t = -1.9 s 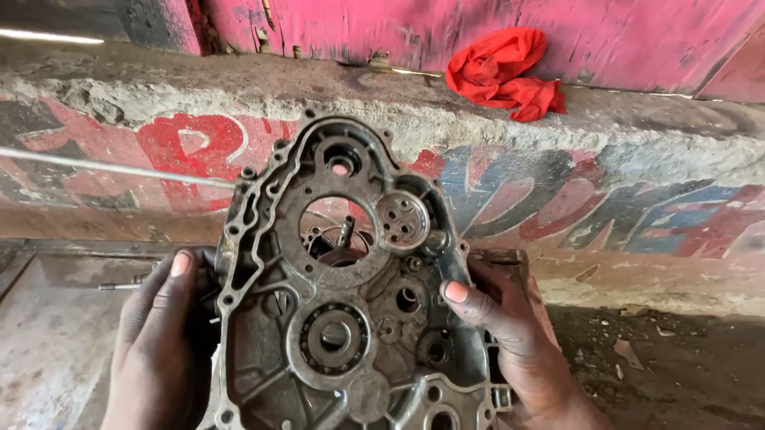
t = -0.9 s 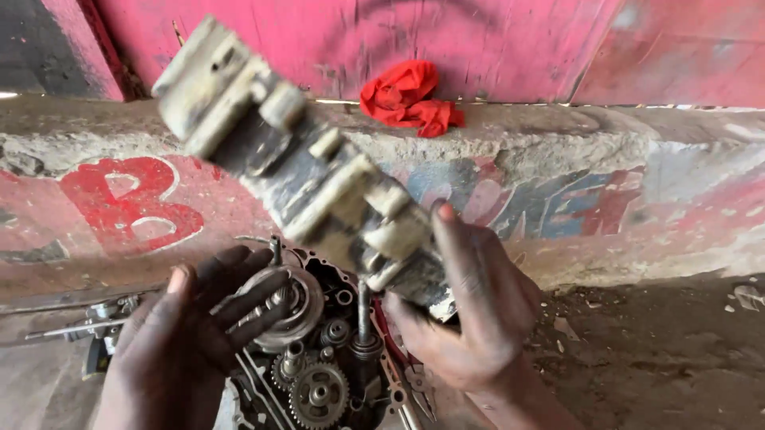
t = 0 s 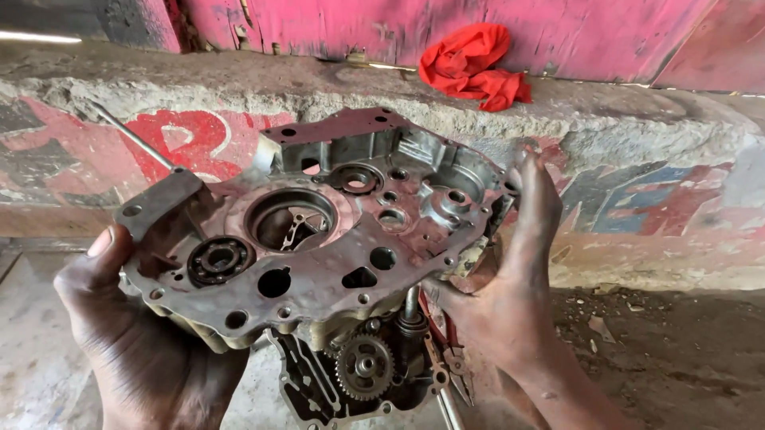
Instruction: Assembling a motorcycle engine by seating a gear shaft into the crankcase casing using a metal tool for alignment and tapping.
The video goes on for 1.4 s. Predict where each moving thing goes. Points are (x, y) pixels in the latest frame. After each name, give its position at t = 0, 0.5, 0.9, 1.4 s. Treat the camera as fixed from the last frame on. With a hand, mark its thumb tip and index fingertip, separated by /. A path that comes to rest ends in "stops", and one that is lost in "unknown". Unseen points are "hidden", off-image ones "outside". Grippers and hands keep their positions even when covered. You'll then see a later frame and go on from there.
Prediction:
grey metal crankcase half: (323, 233) (301, 236) (286, 230) (291, 240)
gear shaft with spring and plate: (411, 320) (410, 326) (421, 309) (472, 276)
left hand: (115, 235)/(205, 190) (104, 250)/(190, 194) (77, 253)/(159, 192) (107, 264)/(165, 197)
right hand: (407, 277)/(540, 168) (406, 308)/(419, 304) (428, 287)/(422, 296) (486, 234)/(471, 238)

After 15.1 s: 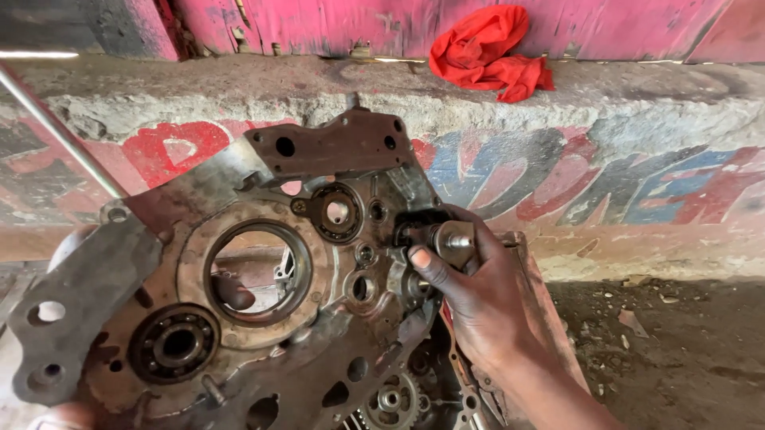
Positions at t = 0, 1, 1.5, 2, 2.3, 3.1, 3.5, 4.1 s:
grey metal crankcase half: hidden (364, 356) (374, 377) (383, 387) (391, 394) (388, 387) (403, 387) (404, 385)
gear shaft with spring and plate: (442, 242) (466, 237) (455, 243) (468, 263) (475, 276) (458, 311) (466, 311) (470, 307)
right hand: (422, 260)/(437, 207) (438, 267)/(458, 229) (417, 291)/(443, 199) (428, 319)/(450, 207) (434, 332)/(449, 193) (433, 356)/(447, 281) (402, 345)/(454, 277) (414, 354)/(466, 283)

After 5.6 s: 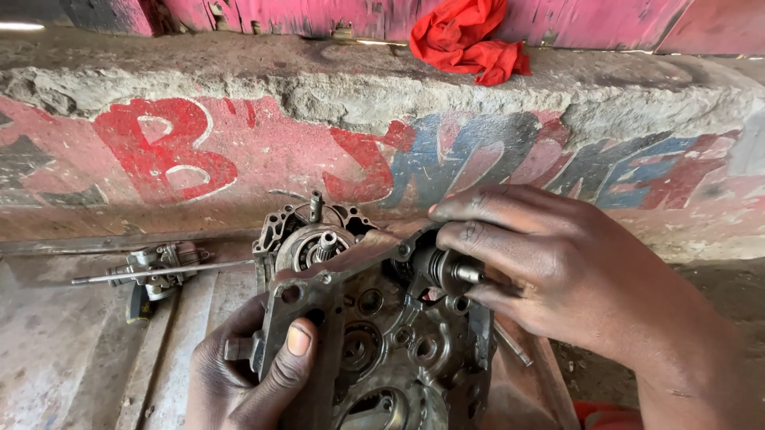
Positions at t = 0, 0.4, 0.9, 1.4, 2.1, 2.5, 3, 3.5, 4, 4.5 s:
grey metal crankcase half: (377, 349) (381, 347) (378, 348) (382, 342) (382, 333) (381, 336) stops
gear shaft with spring and plate: (448, 269) (455, 270) (453, 265) (449, 268) (453, 256) (444, 259) (441, 257) (450, 249) (456, 257) (451, 280)
left hand: (309, 333)/(329, 284) (315, 332)/(329, 290) (314, 331)/(331, 294) (316, 335)/(319, 290) (316, 327)/(329, 283) (321, 328)/(325, 288) (333, 320)/(344, 257) (334, 326)/(337, 281) (327, 324)/(328, 290) (322, 325)/(329, 284)
right hand: (485, 305)/(440, 233) (484, 310)/(443, 244) (476, 305)/(443, 251) (445, 302)/(439, 246) (434, 294)/(435, 225) (416, 289)/(424, 241) (409, 292)/(426, 233) (438, 236)/(434, 227) (427, 249)/(426, 247) (469, 308)/(430, 237)

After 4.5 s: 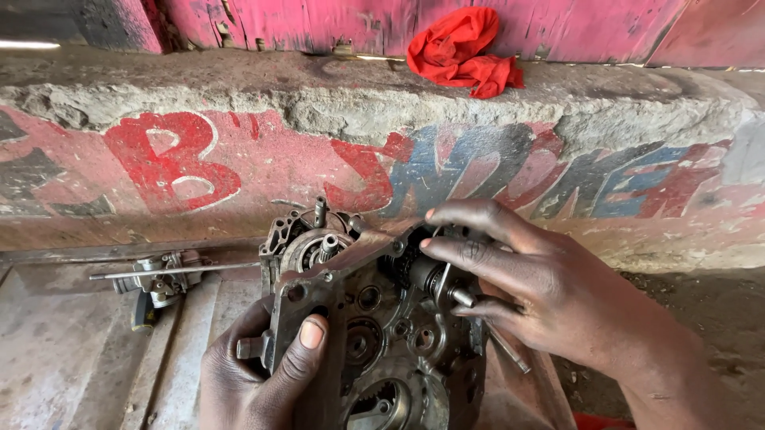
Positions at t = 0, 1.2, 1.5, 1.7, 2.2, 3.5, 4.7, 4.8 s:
gear shaft with spring and plate: (441, 284) (435, 278) (437, 266) (434, 266) (436, 283) (440, 265) stops
left hand: (320, 329)/(327, 290) (316, 327)/(311, 287) (320, 325)/(327, 290) (315, 326)/(325, 286) (313, 324)/(319, 291) (314, 326)/(321, 304) (320, 326)/(328, 296) (317, 326)/(321, 294)
right hand: (460, 311)/(421, 244) (414, 315)/(444, 255) (413, 283)/(442, 242) (409, 288)/(445, 238) (440, 333)/(443, 252) (416, 293)/(448, 240) (424, 260)/(433, 241) (423, 256)/(432, 238)

